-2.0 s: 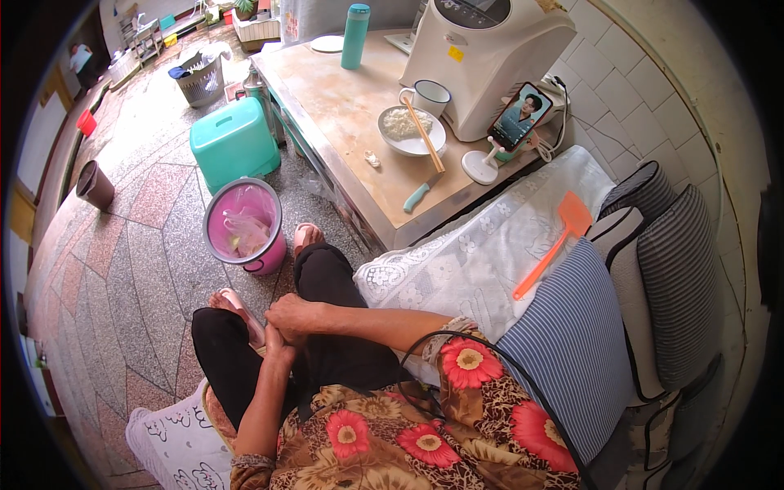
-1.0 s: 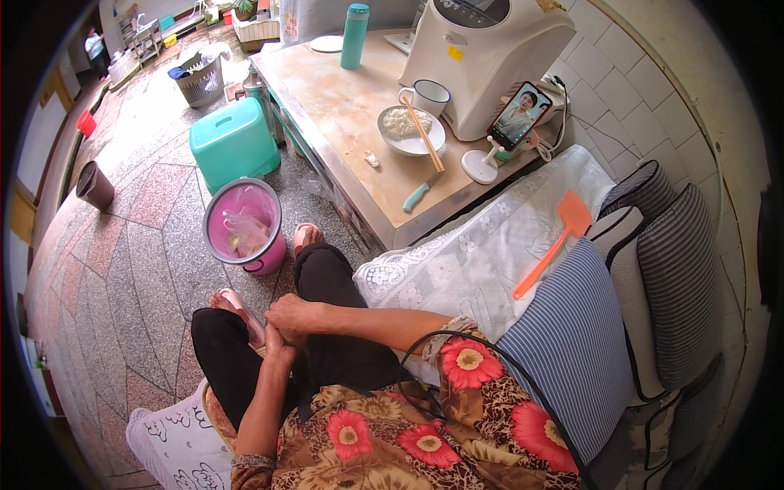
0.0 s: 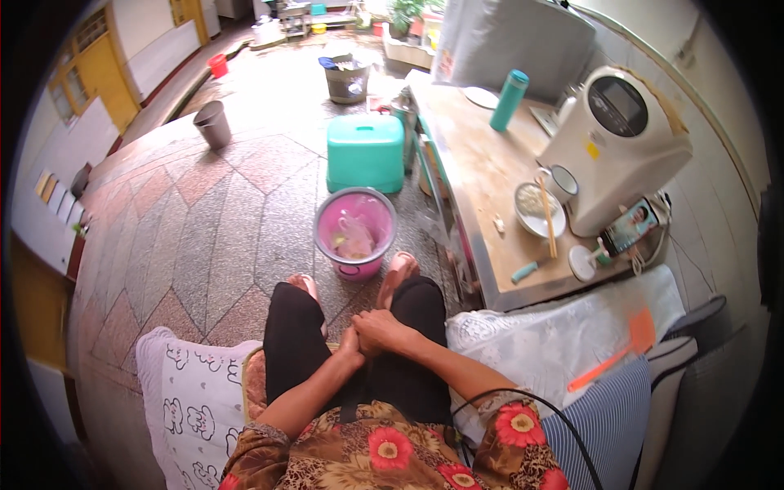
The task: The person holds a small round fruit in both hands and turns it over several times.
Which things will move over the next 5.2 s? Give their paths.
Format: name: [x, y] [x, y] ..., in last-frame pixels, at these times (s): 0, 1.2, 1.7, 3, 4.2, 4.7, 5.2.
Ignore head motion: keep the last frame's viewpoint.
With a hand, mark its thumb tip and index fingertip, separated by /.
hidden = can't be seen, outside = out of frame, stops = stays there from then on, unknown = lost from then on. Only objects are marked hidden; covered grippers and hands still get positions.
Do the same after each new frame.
small round yellow-brown fruit: hidden hidden hidden [351, 340] [360, 321] stops
left hand: [359, 317]/[373, 318] [361, 321]/[377, 325] [351, 317]/[368, 318] [347, 321]/[358, 327] [353, 305]/[362, 304] stops
right hand: [363, 338]/[362, 325] [363, 340]/[363, 328] [358, 340]/[353, 327] [352, 305]/[353, 298] [356, 329]/[362, 304] [357, 332]/[361, 307] [356, 334]/[358, 300]

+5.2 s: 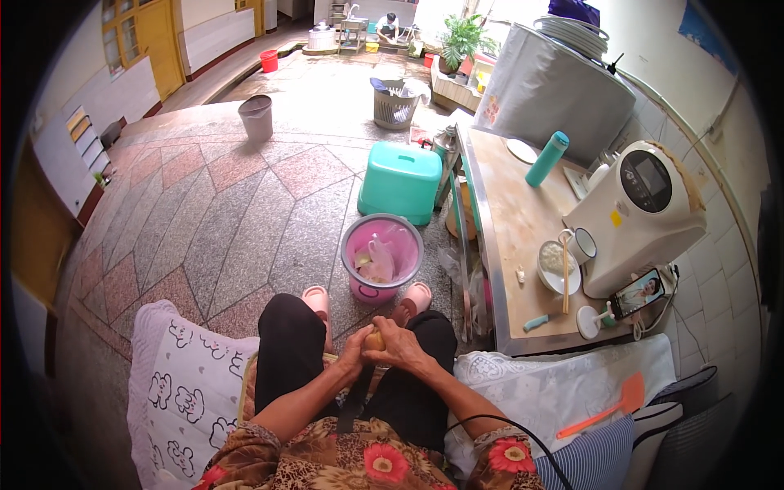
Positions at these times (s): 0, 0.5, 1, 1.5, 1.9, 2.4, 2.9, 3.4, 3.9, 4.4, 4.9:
small round yellow-brown fruit: [374, 342] [375, 342] [378, 321] [368, 343] [375, 339] [366, 342] [361, 344] [356, 340] stops
left hand: [369, 326]/[380, 328] [373, 327]/[384, 326] [350, 318]/[371, 327] [363, 321]/[373, 324] [368, 326]/[378, 323] [360, 325]/[371, 325] [359, 322]/[364, 323] [349, 323]/[351, 327] [355, 323]/[365, 322] [355, 326]/[359, 324] [348, 321]/[353, 321]
right hand: [369, 353]/[377, 322] [368, 355]/[378, 321] [377, 320]/[376, 317] [360, 355]/[367, 325] [365, 351]/[378, 327] [363, 357]/[372, 330] [357, 358]/[361, 325] [359, 353]/[368, 330] stops

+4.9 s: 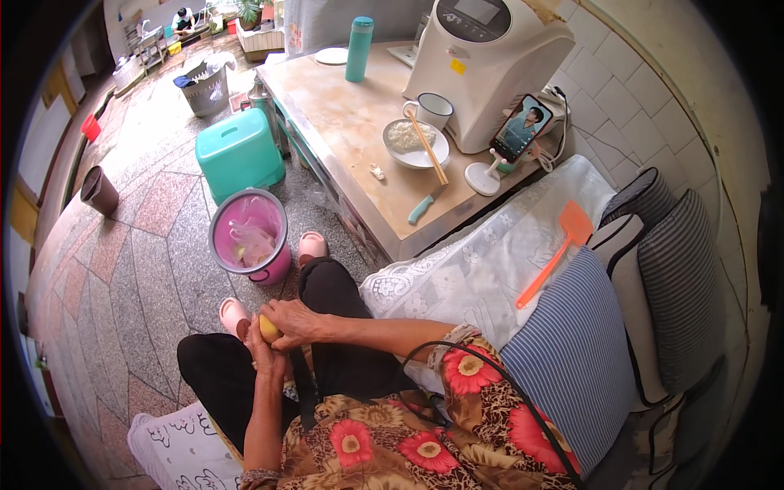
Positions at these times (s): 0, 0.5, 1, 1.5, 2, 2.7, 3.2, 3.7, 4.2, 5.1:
small round yellow-brown fruit: [270, 328] [274, 328] [275, 332] [271, 337] [272, 339] [272, 338] [275, 337] [213, 300] [227, 290] [246, 299]
left hand: [254, 320]/[259, 315] [263, 318]/[268, 314] [266, 319]/[273, 315] [261, 322]/[263, 321] [264, 323]/[267, 323] [266, 323]/[276, 319] [263, 321]/[273, 317] [191, 303]/[213, 282] [206, 289]/[229, 274] [261, 300]/[251, 291]
right hand: [275, 340]/[268, 313] [277, 336]/[275, 314] [277, 338]/[274, 317] [283, 351]/[273, 323] [284, 354]/[276, 329] [285, 352]/[274, 329] [286, 349]/[273, 325] [266, 299]/[266, 291] [266, 304]/[265, 294] [267, 319]/[252, 284]

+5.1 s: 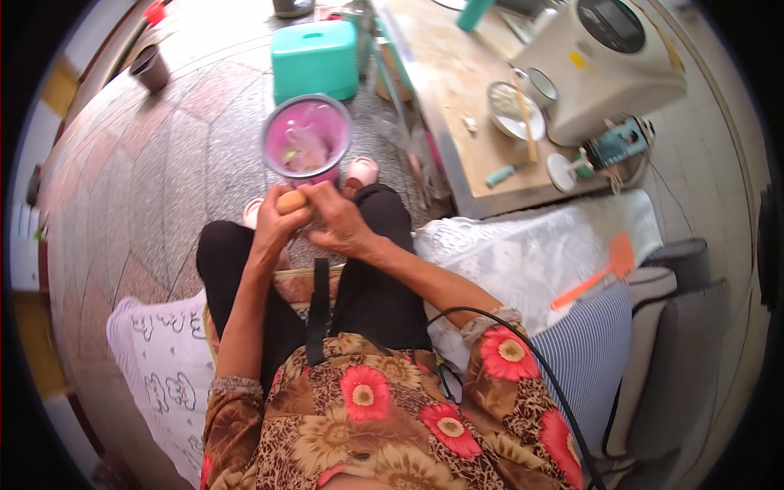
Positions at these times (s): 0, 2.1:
left hand: [309, 208]/[299, 196] [368, 194]/[395, 198]
right hand: [307, 231]/[305, 189] [381, 232]/[384, 221]

